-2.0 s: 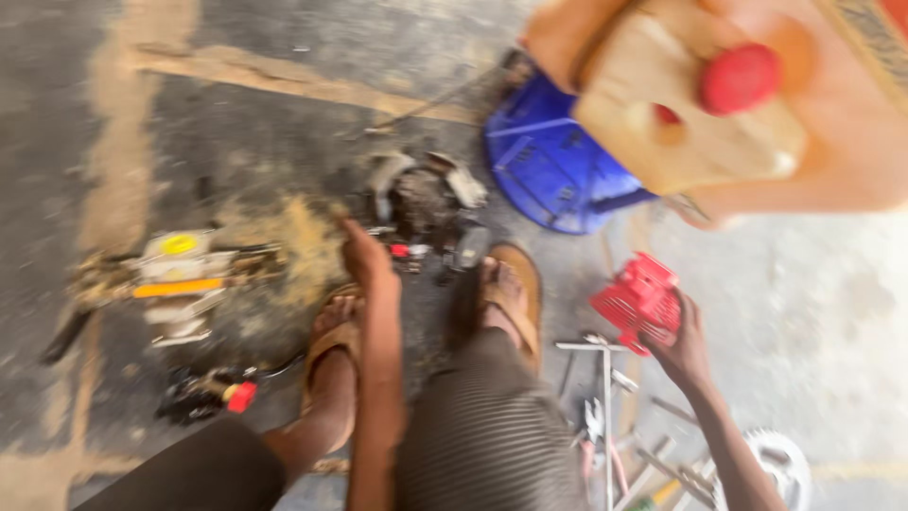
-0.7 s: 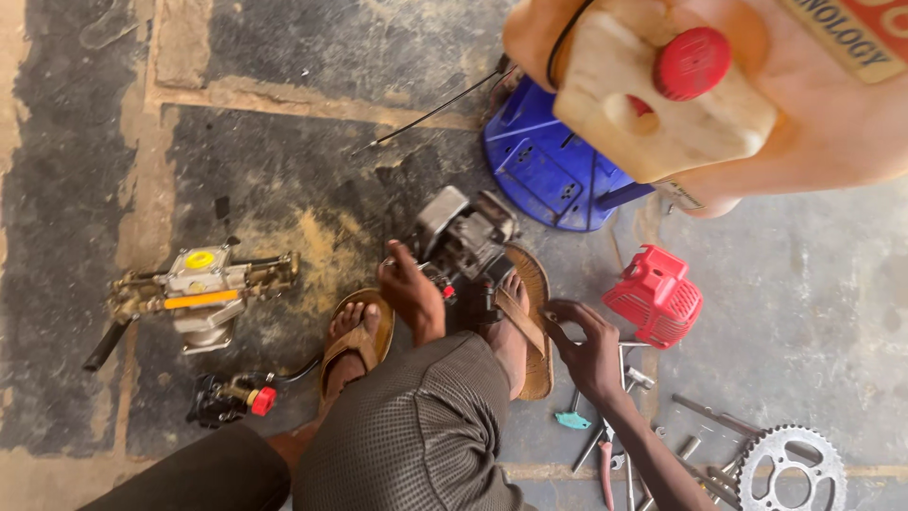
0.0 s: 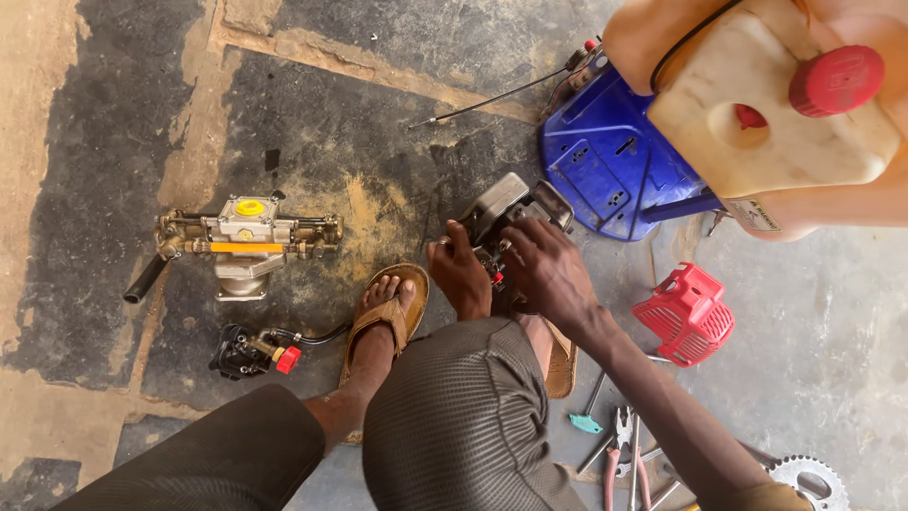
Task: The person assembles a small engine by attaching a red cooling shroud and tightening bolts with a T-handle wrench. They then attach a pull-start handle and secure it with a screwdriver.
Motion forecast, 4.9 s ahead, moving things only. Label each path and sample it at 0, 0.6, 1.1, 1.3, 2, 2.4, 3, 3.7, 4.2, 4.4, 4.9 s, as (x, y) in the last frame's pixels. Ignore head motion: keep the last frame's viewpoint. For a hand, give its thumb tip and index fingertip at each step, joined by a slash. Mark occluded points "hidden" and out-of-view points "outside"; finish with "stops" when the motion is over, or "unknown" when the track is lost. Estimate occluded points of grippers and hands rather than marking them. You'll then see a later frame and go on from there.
small metal engine: (508, 231) (503, 243) (498, 243) (498, 244) (498, 244) (497, 242) (497, 241) (496, 240) (496, 242) (498, 241) (478, 230)
spark plug: hidden hidden hidden hidden (497, 245) (498, 243) (497, 241) (495, 240) (488, 254) (488, 254) (395, 280)
left hand: (450, 223)/(470, 251) (454, 227)/(472, 254) (450, 222)/(469, 251) (451, 222)/(469, 247) (447, 221)/(465, 245) (446, 221)/(467, 245) (444, 220)/(465, 244) (445, 218)/(466, 244) (453, 211)/(460, 239) (448, 199)/(452, 228) (418, 255)/(417, 263)
right hand: (503, 255)/(505, 234) (513, 258)/(502, 239) (505, 255)/(500, 227) (508, 258)/(501, 235) (504, 252)/(492, 234) (505, 252)/(498, 231) (515, 269)/(489, 230) (499, 248)/(495, 226) (526, 279)/(486, 174) (510, 288)/(494, 195) (494, 285)/(495, 210)

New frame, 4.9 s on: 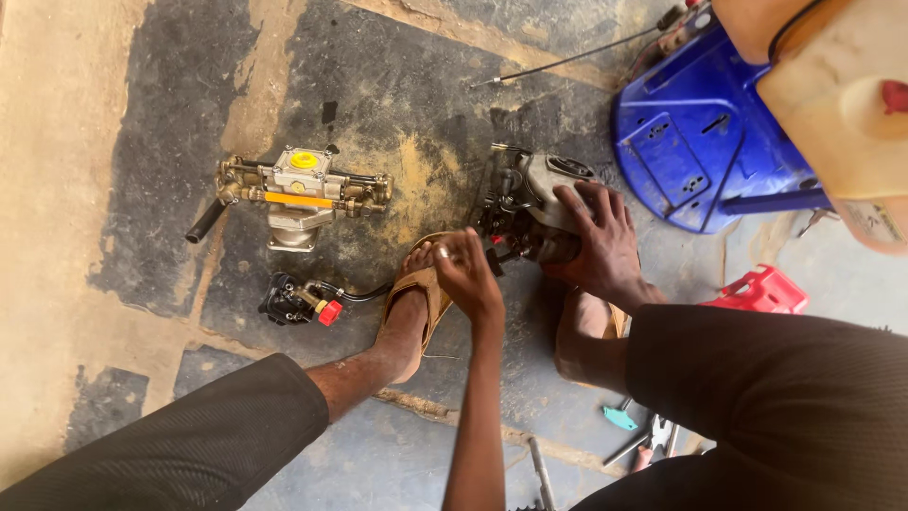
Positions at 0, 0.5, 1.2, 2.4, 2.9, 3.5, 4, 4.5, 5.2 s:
spark plug: (445, 253) (436, 235) (423, 213) (523, 243) (524, 244) (521, 249) (526, 240) stops
left hand: (472, 228)/(469, 236) (470, 249)/(469, 236) (445, 213)/(435, 208) (534, 249)/(538, 229) (533, 249)/(545, 229) (542, 258)/(531, 225) (532, 245)/(534, 225) (539, 239)/(532, 234) (537, 250)/(540, 231)

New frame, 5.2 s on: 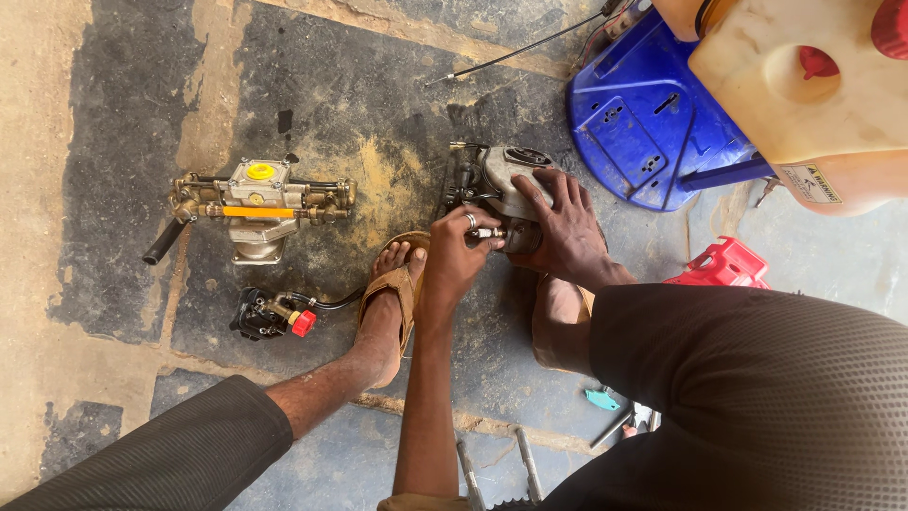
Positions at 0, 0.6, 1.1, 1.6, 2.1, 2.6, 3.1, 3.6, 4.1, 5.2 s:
left hand: (500, 242)/(501, 223) (501, 239)/(500, 217) (502, 241)/(501, 215) (510, 245)/(496, 215) (498, 238)/(489, 232) (507, 234)/(502, 221) (514, 238)/(511, 225) (504, 238)/(502, 219) (498, 240)/(507, 241) (513, 235)/(503, 217)

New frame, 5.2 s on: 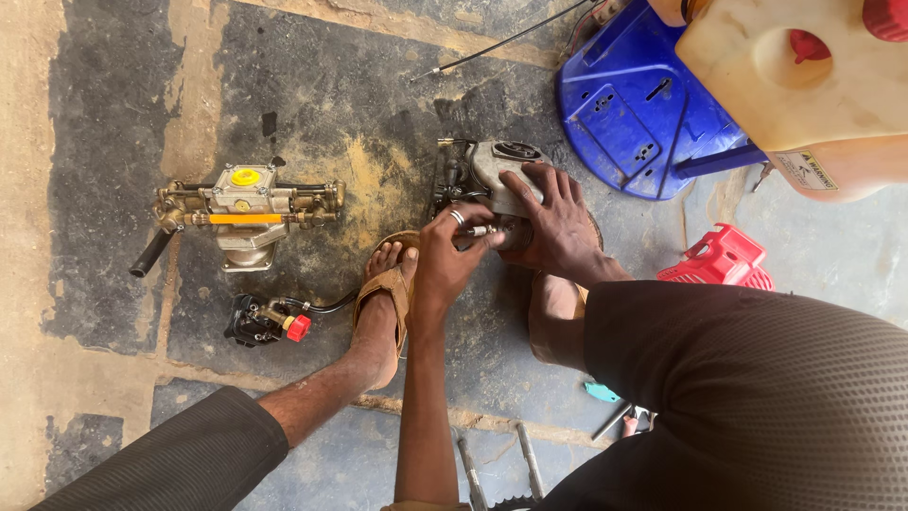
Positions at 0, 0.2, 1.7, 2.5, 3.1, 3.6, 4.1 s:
small metal engine: (491, 186) (490, 186) (490, 181) (516, 184) stops
spark plug: (481, 230) (480, 229) hidden (537, 207) stops
left hand: (503, 235)/(493, 216) (494, 231)/(489, 228) (493, 226)/(485, 221) (522, 208)/(477, 130) (533, 178)/(483, 136) (536, 164)/(487, 125) (536, 171)/(491, 130)
right hand: (505, 260)/(504, 173) (505, 258)/(505, 170) (516, 253)/(491, 170) (647, 251)/(646, 210) (614, 438)/(623, 429) (602, 413)/(629, 412) (593, 419)/(628, 413)

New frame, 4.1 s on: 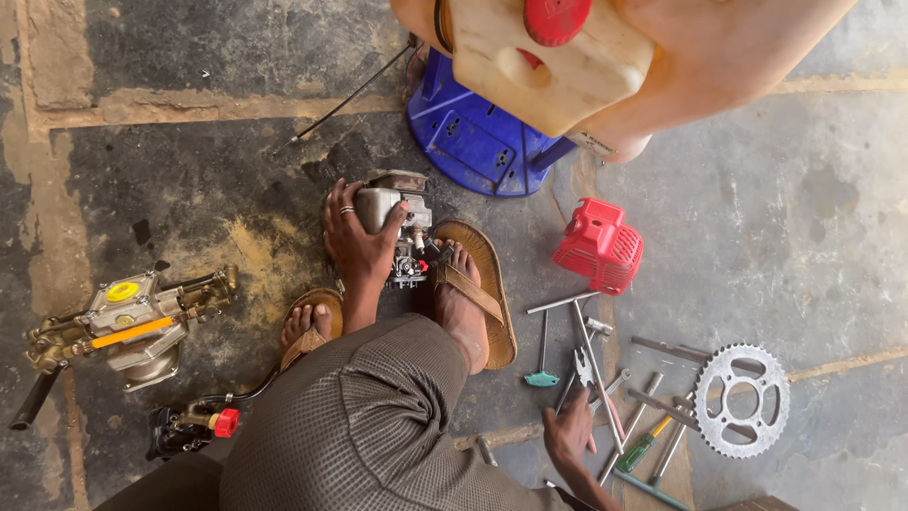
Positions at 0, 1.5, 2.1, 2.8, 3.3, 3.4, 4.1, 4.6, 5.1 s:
small metal engine: (387, 227) (387, 221) (384, 217) (384, 217) (382, 216) (383, 217) (387, 204) (379, 203) (378, 200)
spark plug socket: (600, 326) (426, 271) (417, 242) (424, 238) (421, 237) (421, 239) (417, 257) (412, 229) (408, 225)
long steel rod: (565, 395) (505, 276) (491, 237) (485, 231) (478, 235) (478, 236) (461, 235) (447, 235) (431, 234)
left hand: (404, 208)/(355, 184) (403, 201)/(370, 175) (404, 200)/(370, 175) (403, 198)/(380, 179) (400, 194)/(375, 180) (399, 196)/(375, 183) (399, 188)/(376, 177) (396, 187)/(373, 176) (394, 180)/(368, 172)
right hand: (549, 411)/(577, 393) (517, 286)/(518, 283) (503, 242)/(502, 236) (484, 235)/(491, 236) (481, 226)/(481, 226) (479, 232)/(479, 229) (444, 221)/(435, 216) (465, 171)/(455, 173) (438, 231)/(444, 232)

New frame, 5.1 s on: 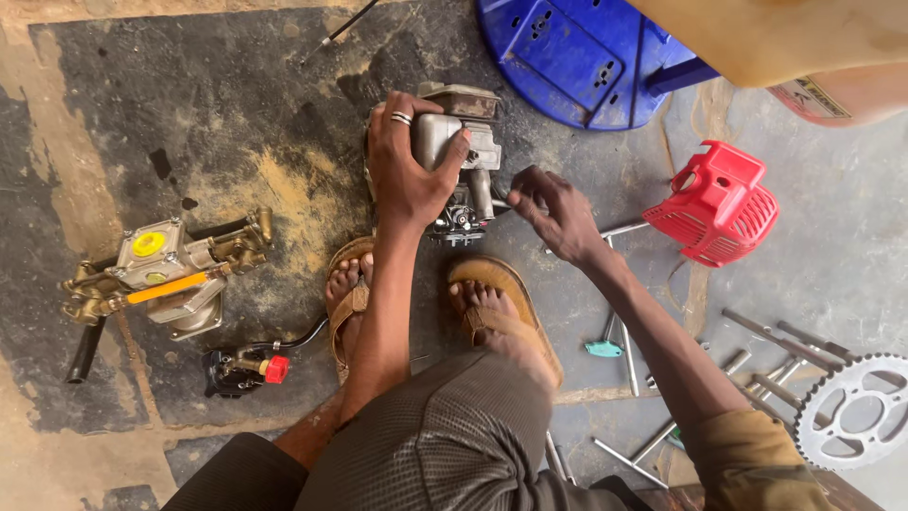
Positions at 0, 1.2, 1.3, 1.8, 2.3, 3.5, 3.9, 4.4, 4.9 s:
small metal engine: (445, 159) (437, 159) (436, 158) (429, 157) (431, 157) (427, 154) (428, 157) (422, 148) (431, 120)
spark plug socket: (482, 194) (474, 212) (469, 205) (460, 205) (454, 204) (466, 193) (475, 191) (483, 203) (473, 205)
long steel rod: (511, 204) (608, 210) (605, 200) (602, 187) (588, 156) (590, 156) (590, 160) (578, 181) (568, 200)
left hand: (468, 133)/(433, 119) (466, 130)/(433, 112) (467, 130)/(432, 113) (464, 131)/(433, 108) (463, 132)/(434, 108) (465, 127)/(433, 107) (468, 127)/(436, 111) (489, 152)/(468, 126) (488, 145)/(464, 133)
right hand: (517, 195)/(521, 188) (550, 218)/(582, 215) (546, 214)/(584, 217) (547, 202)/(581, 192) (532, 179)/(581, 177) (563, 171)/(590, 161) (565, 172)/(588, 167) (530, 135)/(521, 102) (508, 211)/(517, 199)

